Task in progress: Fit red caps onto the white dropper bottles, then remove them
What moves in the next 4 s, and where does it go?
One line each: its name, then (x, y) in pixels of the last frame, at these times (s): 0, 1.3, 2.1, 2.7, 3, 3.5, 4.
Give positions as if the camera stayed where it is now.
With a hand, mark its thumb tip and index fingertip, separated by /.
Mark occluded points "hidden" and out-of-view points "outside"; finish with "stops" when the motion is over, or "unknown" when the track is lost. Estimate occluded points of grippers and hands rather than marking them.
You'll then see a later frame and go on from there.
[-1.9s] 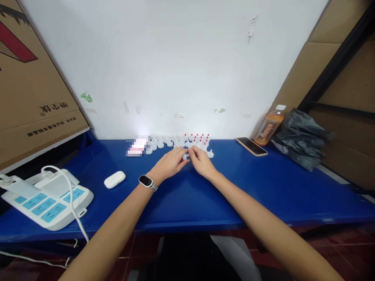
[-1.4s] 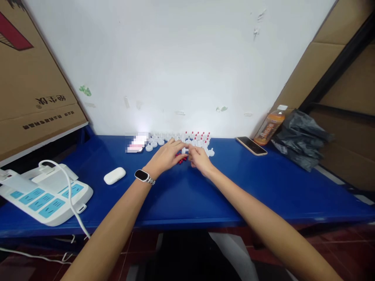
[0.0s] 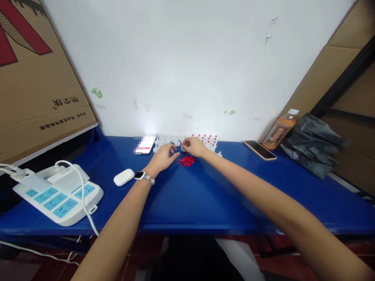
white dropper nozzle: hidden (200, 146) (185, 149) (186, 151) (186, 150) (186, 150) hidden
white dropper nozzle: hidden hidden hidden hidden hidden (194, 138) (191, 148)
left hand: (180, 153)/(177, 149) (187, 148)/(184, 148) (185, 145)/(181, 152) (181, 145)/(179, 149) (181, 148)/(180, 150) (182, 147)/(181, 151) (195, 154)/(195, 144)
right hand: (184, 147)/(183, 147) (204, 139)/(204, 141) (189, 143)/(188, 142) (186, 148)/(186, 148) (195, 135)/(194, 135) (195, 134)/(193, 133) (195, 144)/(196, 146)

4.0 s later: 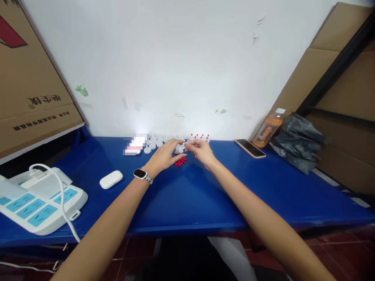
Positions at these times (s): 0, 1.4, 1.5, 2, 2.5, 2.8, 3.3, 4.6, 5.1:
white dropper nozzle: hidden hidden hidden hidden hidden hidden (190, 146) (180, 153) (182, 153)
small red cap: (186, 144) (179, 158) (177, 159) hidden hidden hidden hidden hidden hidden
left hand: (185, 154)/(184, 144) (179, 152)/(179, 145) (179, 152)/(178, 146) (184, 153)/(183, 145) (179, 148)/(177, 147) (172, 146)/(173, 147) (173, 144)/(173, 143) (183, 157)/(185, 150) (182, 157)/(188, 149)
right hand: (185, 144)/(186, 146) (179, 159)/(181, 161) (179, 157)/(179, 159) (180, 147)/(183, 150) (186, 147)/(185, 148) (182, 148)/(180, 149) (189, 140)/(189, 143) (185, 148)/(187, 155) (184, 147)/(191, 156)

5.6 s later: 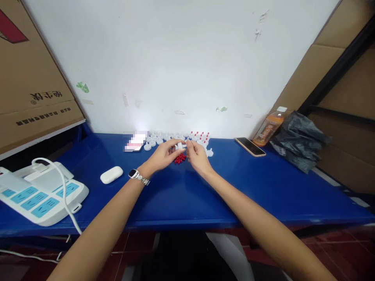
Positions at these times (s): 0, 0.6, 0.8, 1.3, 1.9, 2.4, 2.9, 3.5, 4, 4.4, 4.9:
white dropper nozzle: hidden hidden hidden hidden hidden (205, 139) (178, 146) (182, 147) (170, 142) (174, 145) (189, 149)
small red cap: hidden hidden hidden hidden hidden (204, 133) hidden hidden (185, 144) hidden hidden
left hand: (183, 147)/(185, 142) (177, 151)/(176, 145) (180, 153)/(180, 146) (179, 151)/(176, 149) (193, 146)/(190, 148) (192, 145)/(190, 144) (183, 150)/(184, 146) (186, 150)/(186, 144) (175, 141)/(176, 140) (179, 146)/(178, 143) (179, 146)/(179, 145)
right hand: (188, 139)/(189, 150) (183, 145)/(181, 148) (182, 145)/(181, 147) (185, 144)/(183, 145) (207, 141)/(206, 140) (206, 136)/(204, 136) (181, 144)/(183, 150) (183, 139)/(186, 149) (185, 144)/(191, 153) (184, 138)/(181, 146) (191, 146)/(190, 147)

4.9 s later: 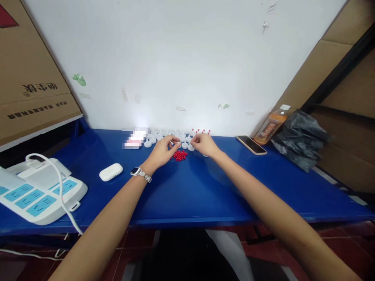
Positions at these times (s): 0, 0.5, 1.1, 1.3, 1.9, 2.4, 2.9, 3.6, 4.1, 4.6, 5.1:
white dropper nozzle: hidden hidden hidden (200, 138) (191, 141) (193, 147) (193, 145) (175, 139) (185, 148) (188, 146) (197, 146)
small red cap: hidden hidden hidden (205, 129) (204, 136) hidden hidden (185, 155) (187, 159) (190, 163) (190, 163)
left hand: (181, 143)/(181, 142) (182, 146)/(182, 146) (191, 139)/(190, 142) (190, 144)/(188, 146) (194, 147)/(192, 137) (196, 152)/(199, 144) (196, 150)/(197, 144) (180, 143)/(179, 138) (190, 152)/(189, 144) (185, 146)/(182, 144) (192, 159)/(188, 156)
right hand: (193, 144)/(192, 145) (186, 144)/(184, 143) (203, 135)/(202, 133) (202, 137)/(200, 136) (197, 137)/(197, 138) (197, 140)/(198, 151) unknown

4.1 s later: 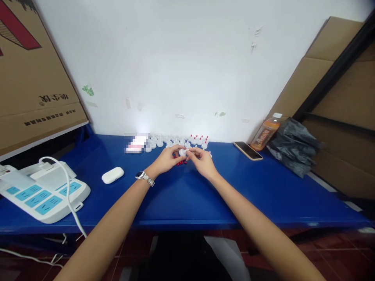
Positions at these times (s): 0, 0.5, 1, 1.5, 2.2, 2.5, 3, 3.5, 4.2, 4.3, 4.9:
white dropper nozzle: (183, 153) (185, 151) (195, 151) (189, 152) hidden hidden hidden hidden hidden hidden hidden
white dropper nozzle: hidden hidden hidden hidden hidden hidden hidden hidden (194, 141) (194, 141) (185, 155)
small red cap: (183, 163) (185, 167) (185, 167) (190, 167) (184, 159) hidden hidden hidden hidden hidden hidden
small red cap: hidden hidden hidden hidden hidden hidden hidden hidden (192, 135) (192, 135) (189, 152)
left hand: (187, 157)/(187, 150) (182, 152)/(180, 149) (189, 163)/(185, 161) (189, 169)/(186, 170) (182, 160)/(180, 161) (180, 154)/(176, 159) (182, 155)/(178, 160) (180, 153)/(177, 158) (183, 155)/(183, 158) (184, 154)/(183, 157) (189, 159)/(188, 153)
right hand: (188, 151)/(186, 152) (188, 149)/(188, 151) (193, 146)/(193, 148) (190, 151)/(189, 151) (195, 159)/(195, 160) (195, 164)/(193, 165) (192, 163)/(193, 162) (192, 156)/(191, 156) (195, 140)/(193, 139) (196, 139)/(194, 138) (189, 151)/(191, 152)

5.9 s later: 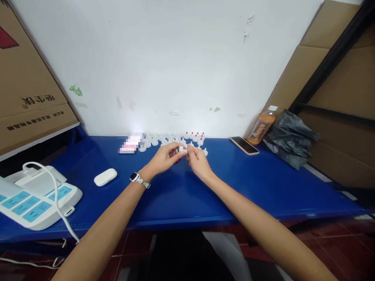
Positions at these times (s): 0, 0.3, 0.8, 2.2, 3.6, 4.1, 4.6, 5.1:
white dropper nozzle: (183, 150) (167, 143) (170, 149) hidden hidden hidden hidden hidden
white dropper nozzle: hidden hidden hidden (194, 138) (184, 149) (184, 151) (181, 148) (174, 149)
small red cap: hidden hidden hidden (194, 132) hidden hidden hidden (177, 159)
left hand: (183, 150)/(184, 148) (169, 144)/(168, 139) (174, 153)/(172, 148) (181, 154)/(179, 156) (186, 147)/(185, 156) (185, 155)/(189, 147) (182, 149)/(183, 152) (176, 152)/(176, 147)

